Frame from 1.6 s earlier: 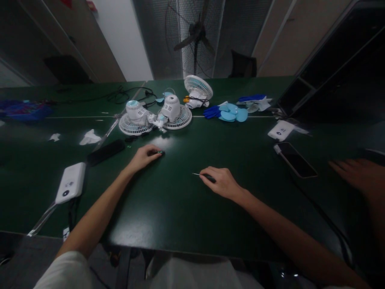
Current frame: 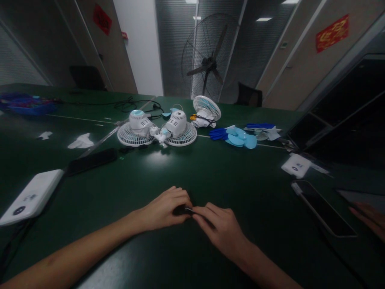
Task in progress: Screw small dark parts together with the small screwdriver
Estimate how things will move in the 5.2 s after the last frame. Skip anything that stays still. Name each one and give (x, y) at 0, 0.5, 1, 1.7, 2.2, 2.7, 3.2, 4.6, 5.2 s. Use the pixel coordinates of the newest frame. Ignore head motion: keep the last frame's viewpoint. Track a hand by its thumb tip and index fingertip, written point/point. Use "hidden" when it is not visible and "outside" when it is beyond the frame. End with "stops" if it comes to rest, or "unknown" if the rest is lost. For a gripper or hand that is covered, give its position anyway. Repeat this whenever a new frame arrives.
small black-handled screwdriver: (201, 216) (203, 218) (204, 217) (204, 219) (199, 216) (204, 217) (206, 220) stops
small dark part with green piece: (186, 210) (187, 210) (187, 210) (186, 209) (185, 211) (184, 213) (165, 175) (148, 158) (146, 158)
left hand: (188, 218)/(191, 213) (188, 218)/(191, 213) (188, 218)/(190, 213) (187, 217)/(189, 213) (190, 220)/(190, 214) (180, 230)/(187, 212) (163, 180)/(166, 177) (148, 159)/(146, 157) (147, 158)/(144, 156)
right hand: (198, 216)/(192, 213) (201, 216)/(195, 216) (202, 216)/(195, 214) (204, 217)/(199, 219) (197, 214)/(192, 216) (202, 215)/(197, 217) (204, 219)/(198, 220) (208, 219)/(201, 219) (208, 219)/(201, 219)

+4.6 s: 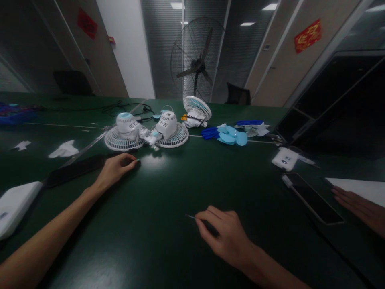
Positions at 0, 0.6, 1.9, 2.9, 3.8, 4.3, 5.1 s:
small black-handled screwdriver: (204, 222) (202, 223) (201, 225) (204, 222) (199, 221) (209, 210) (208, 211)
small dark part with green piece: (137, 162) (135, 162) (137, 162) (181, 212) (185, 215) (184, 213) (142, 164)
left hand: (137, 164)/(136, 161) (136, 163)/(134, 160) (137, 166)/(138, 162) (182, 219)/(185, 216) (186, 228)/(192, 217) (183, 221)/(191, 213) (140, 164)/(143, 162)
right hand: (201, 222)/(194, 222) (200, 222)/(194, 222) (200, 226)/(193, 227) (203, 222)/(199, 223) (197, 220)/(192, 219) (206, 208)/(200, 209) (205, 209)/(199, 211)

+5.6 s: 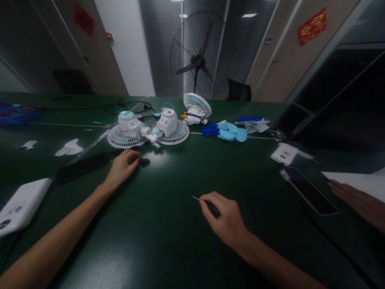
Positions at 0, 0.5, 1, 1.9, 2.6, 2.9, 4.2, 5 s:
small black-handled screwdriver: (207, 203) (206, 203) (206, 203) (201, 210) (198, 215) (197, 214) stops
small dark part with green piece: (144, 162) (144, 162) (145, 162) (180, 200) (180, 205) (183, 211) (150, 165) (152, 164)
left hand: (140, 160)/(141, 156) (142, 159)/(141, 150) (144, 160)/(143, 152) (178, 206)/(184, 198) (182, 212)/(184, 208) (185, 220)/(186, 214) (146, 168)/(144, 164) (150, 165)/(151, 162)
right hand: (204, 202)/(199, 204) (204, 203)/(198, 203) (204, 202)/(199, 204) (200, 210)/(195, 211) (196, 214)/(191, 215) (194, 213)/(189, 211) stops

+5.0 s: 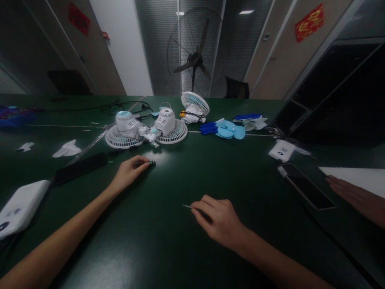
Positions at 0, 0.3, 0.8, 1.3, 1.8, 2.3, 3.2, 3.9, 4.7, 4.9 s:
small black-handled screwdriver: (199, 210) (198, 211) (198, 211) (198, 211) (199, 210) (199, 209) (199, 208) (206, 202) stops
small dark part with green piece: (151, 163) (150, 164) (146, 160) (153, 167) (179, 201) (180, 205) (183, 207) (185, 222) (139, 157) (138, 157)
left hand: (149, 164)/(149, 162) (149, 164)/(150, 164) (146, 162)/(146, 160) (153, 168)/(153, 169) (179, 206)/(185, 202) (179, 209)/(187, 202) (180, 213)/(189, 198) (182, 227)/(187, 220) (139, 160)/(139, 153) (137, 161)/(133, 156)
right hand: (195, 211)/(190, 209) (195, 211)/(190, 209) (195, 211)/(190, 210) (195, 212)/(190, 210) (197, 209)/(191, 209) (197, 209)/(193, 209) (196, 208)/(190, 205) (202, 201)/(196, 201) stops

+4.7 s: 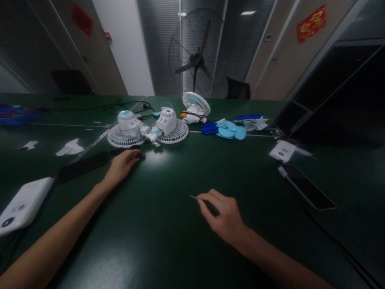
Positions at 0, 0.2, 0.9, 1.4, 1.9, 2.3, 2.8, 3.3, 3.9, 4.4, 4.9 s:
small dark part with green piece: (141, 157) (139, 156) (140, 156) (141, 157) (139, 156) (139, 154) (140, 156) (149, 164) (183, 197) stops
left hand: (140, 159)/(140, 152) (139, 160)/(135, 155) (133, 160)/(132, 159) (138, 166)/(141, 162) (136, 155)/(138, 150) (138, 155)/(140, 153) (138, 157)/(140, 154) (150, 165)/(150, 165) (183, 202)/(186, 198) (185, 204)/(188, 201) (184, 204)/(190, 185)

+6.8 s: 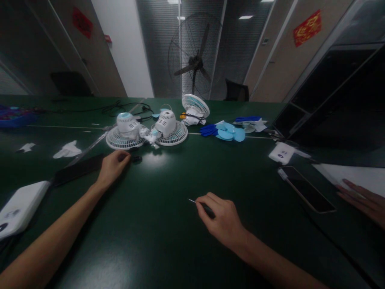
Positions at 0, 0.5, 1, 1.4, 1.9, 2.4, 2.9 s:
small dark part with green piece: (137, 159) (137, 159) (138, 159) (139, 158) (139, 157) (139, 157) (179, 200)
left hand: (131, 157)/(130, 156) (135, 156)/(135, 153) (136, 157)/(138, 154) (138, 158)/(138, 153) (139, 159)/(139, 153) (141, 159)/(140, 154) (176, 204)/(185, 192)

